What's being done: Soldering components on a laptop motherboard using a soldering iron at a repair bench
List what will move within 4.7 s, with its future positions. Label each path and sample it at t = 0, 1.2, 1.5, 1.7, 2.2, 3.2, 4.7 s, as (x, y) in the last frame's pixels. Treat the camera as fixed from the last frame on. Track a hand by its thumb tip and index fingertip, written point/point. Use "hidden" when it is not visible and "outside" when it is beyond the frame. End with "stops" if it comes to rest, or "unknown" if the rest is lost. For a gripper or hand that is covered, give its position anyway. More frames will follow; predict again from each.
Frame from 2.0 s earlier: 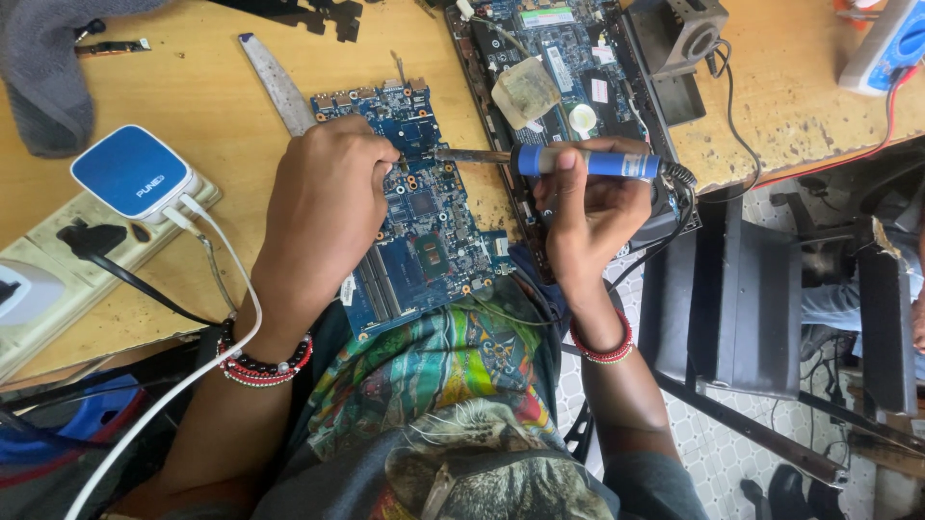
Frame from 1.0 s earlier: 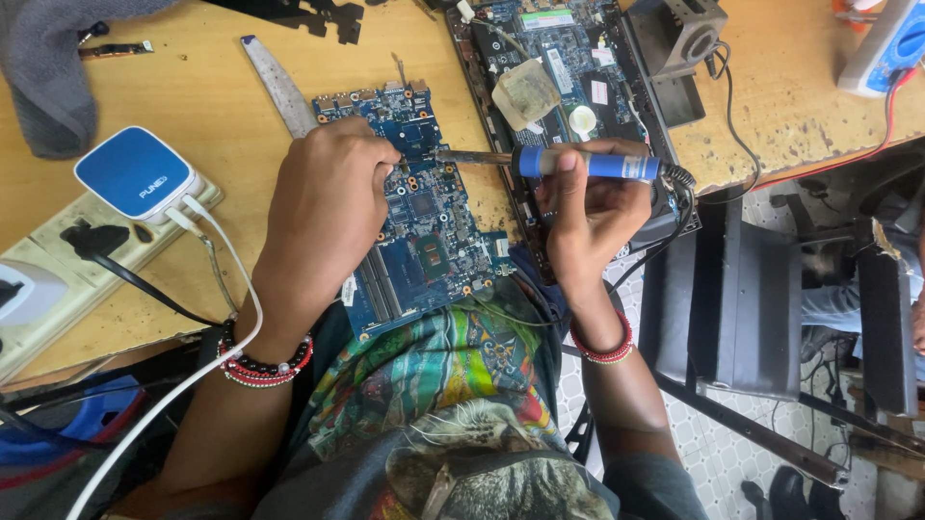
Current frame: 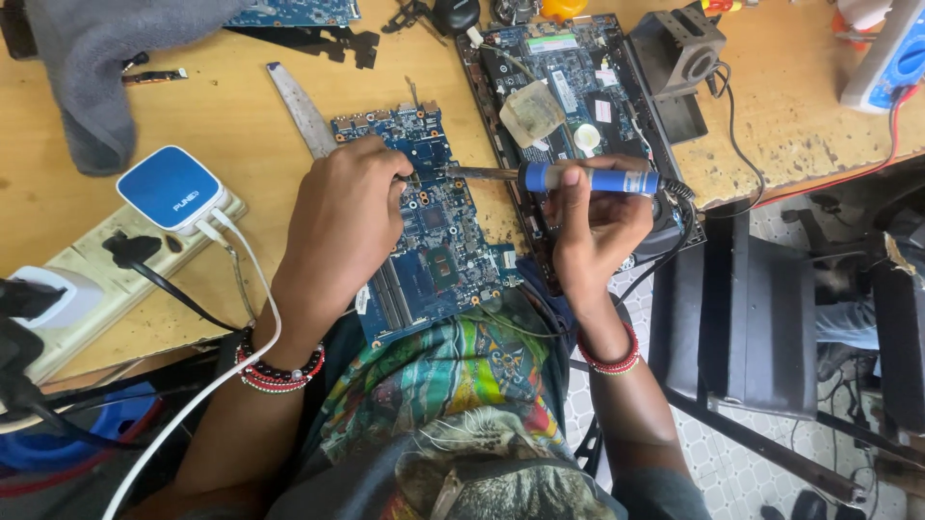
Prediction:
blue soldering iron: (556, 178) (555, 178) (555, 179) (556, 178) (595, 171) (653, 185) (567, 176)
blue laptop motherboard: (425, 224) (424, 224) (425, 222) (424, 221) (425, 224) (420, 199) (405, 178)
black tweezers: (410, 176) (407, 159) (409, 164) (409, 164) (410, 161) (448, 331) (398, 344)
left hand: (394, 180)/(406, 171) (381, 173)/(397, 153) (392, 169)/(402, 156) (394, 167)/(403, 154) (396, 166)/(406, 154) (469, 307)/(469, 299) (427, 307)/(409, 278)
right hand: (573, 169)/(583, 163) (571, 171)/(583, 166) (572, 170)/(582, 166) (573, 171)/(583, 167) (635, 167)/(643, 165) (666, 228)/(689, 214) (591, 199)/(601, 189)

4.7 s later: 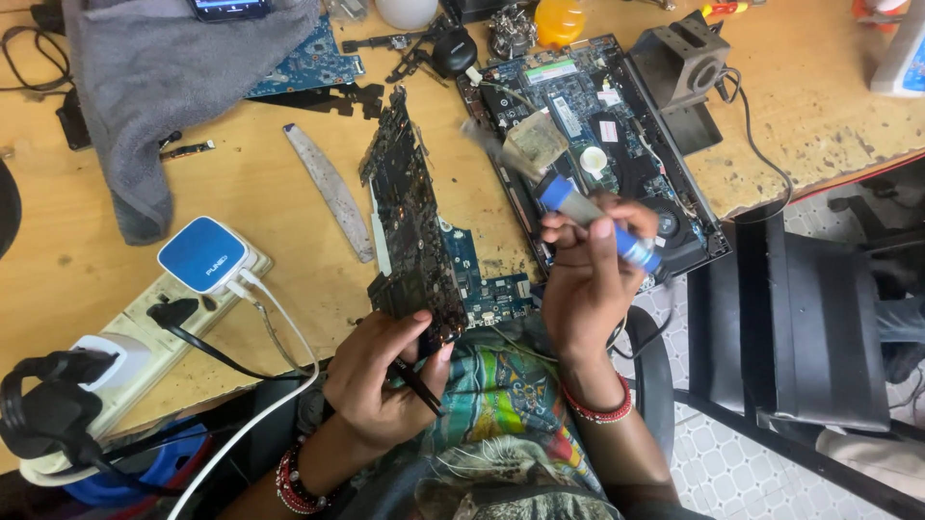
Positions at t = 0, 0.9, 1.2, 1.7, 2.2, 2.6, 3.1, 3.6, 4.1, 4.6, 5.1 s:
blue soldering iron: (572, 205) (517, 236) (507, 241) (499, 242) (513, 232) (518, 219) (510, 221) (508, 221) (504, 220) (510, 217) (474, 227)
blue laptop motherboard: (413, 224) (409, 222) (403, 225) (397, 228) (405, 227) (399, 222) (393, 224) (395, 223) (408, 219) (404, 217) (387, 218)
black tweezers: (416, 384) (420, 390) (406, 393) (359, 304) (372, 216) (349, 229) (321, 185) (348, 209) (369, 229) (360, 210) hidden
left hand: (443, 345)/(424, 319) (455, 343)/(443, 320) (465, 370)/(437, 305) (369, 308)/(365, 282) (369, 249)/(364, 200) (374, 242)/(381, 223) (360, 245)/(353, 243) (361, 239)/(360, 184) (367, 243)/(375, 210) (357, 229)/(350, 172) (360, 220)/(352, 162)
right hand: (598, 226)/(607, 215) (485, 332)/(533, 256) (469, 330)/(520, 261) (464, 328)/(515, 263) (469, 302)/(525, 254) (475, 283)/(531, 240) (467, 287)/(524, 244) (471, 287)/(524, 242) (469, 287)/(522, 241) (476, 284)/(529, 239) (439, 305)/(486, 249)

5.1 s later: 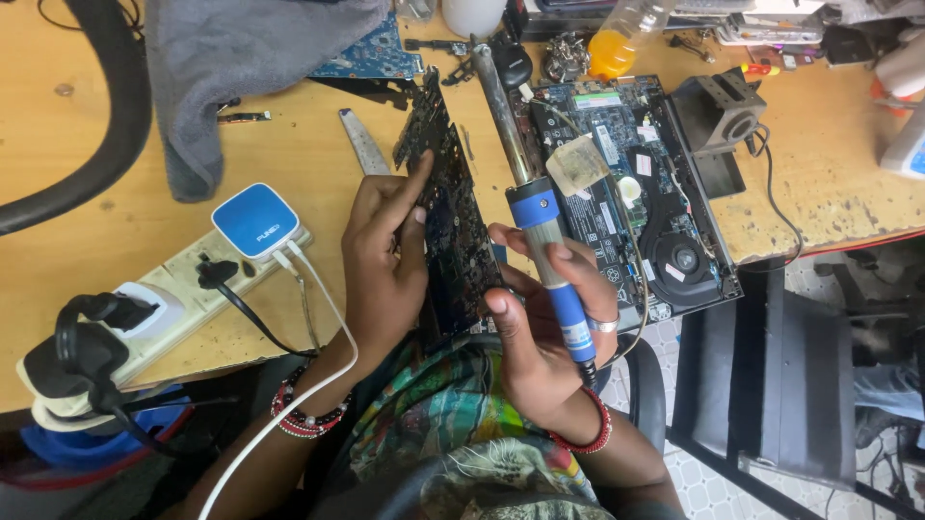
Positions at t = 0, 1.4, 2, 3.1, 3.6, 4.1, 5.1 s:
blue soldering iron: (543, 231) (514, 227) (511, 229) (592, 231) (578, 225) (575, 182) (309, 140)
blue laptop motherboard: (452, 211) (438, 206) (437, 207) (465, 218) (466, 233) (463, 232) (448, 166)
black tweezers: hidden hidden hidden (447, 174) (445, 199) (436, 202) (479, 290)
left hand: (415, 209)/(422, 153) (433, 227)/(420, 155) (430, 224)/(427, 155) (423, 242)/(439, 164) (421, 264)/(436, 193) (427, 240)/(441, 220) (451, 291)/(465, 285)
right hand: (496, 300)/(553, 254) (471, 300)/(522, 250) (471, 303)/(524, 253) (561, 271)/(606, 248) (551, 262)/(583, 234) (575, 232)/(601, 197) (335, 194)/(314, 182)

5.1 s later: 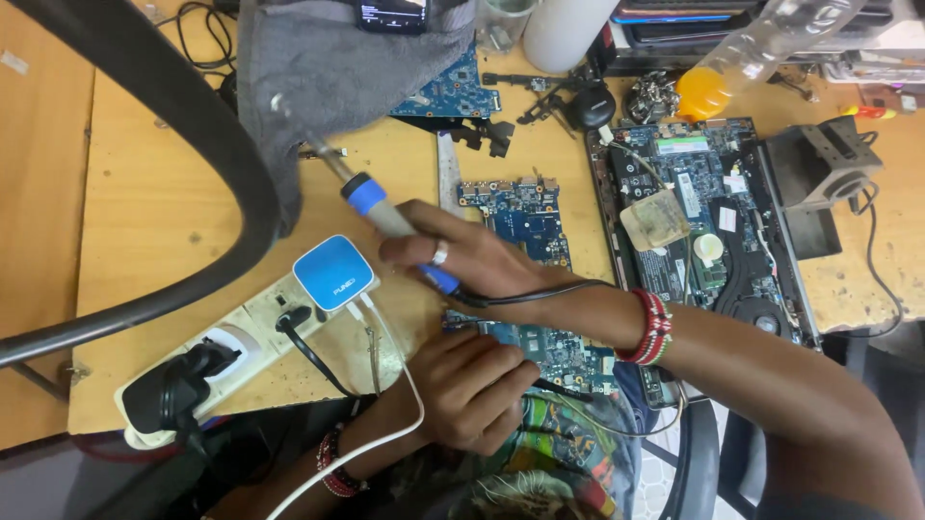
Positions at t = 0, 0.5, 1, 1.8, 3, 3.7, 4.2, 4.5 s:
blue soldering iron: (382, 211) (383, 229) (523, 187) (633, 196) (768, 270) (697, 299) (675, 299) (672, 299)
blue laptop motherboard: (523, 246) (526, 260) (533, 297) (540, 299) stops
black tweezers: (546, 384) (550, 395) (541, 352) (515, 276) (521, 284) (515, 276) stops
left hand: (517, 385)/(530, 373) (521, 394)/(534, 384) (513, 355)/(530, 341) (500, 295)/(519, 275) (517, 273)/(535, 263) (519, 272)/(539, 260) stops
right hand: (402, 266)/(384, 256) (405, 278)/(379, 275) (527, 239)/(507, 224) (585, 244)/(592, 233) (698, 315)/(739, 310) (704, 328)/(707, 295) (667, 298)/(697, 290) (669, 299)/(697, 292)

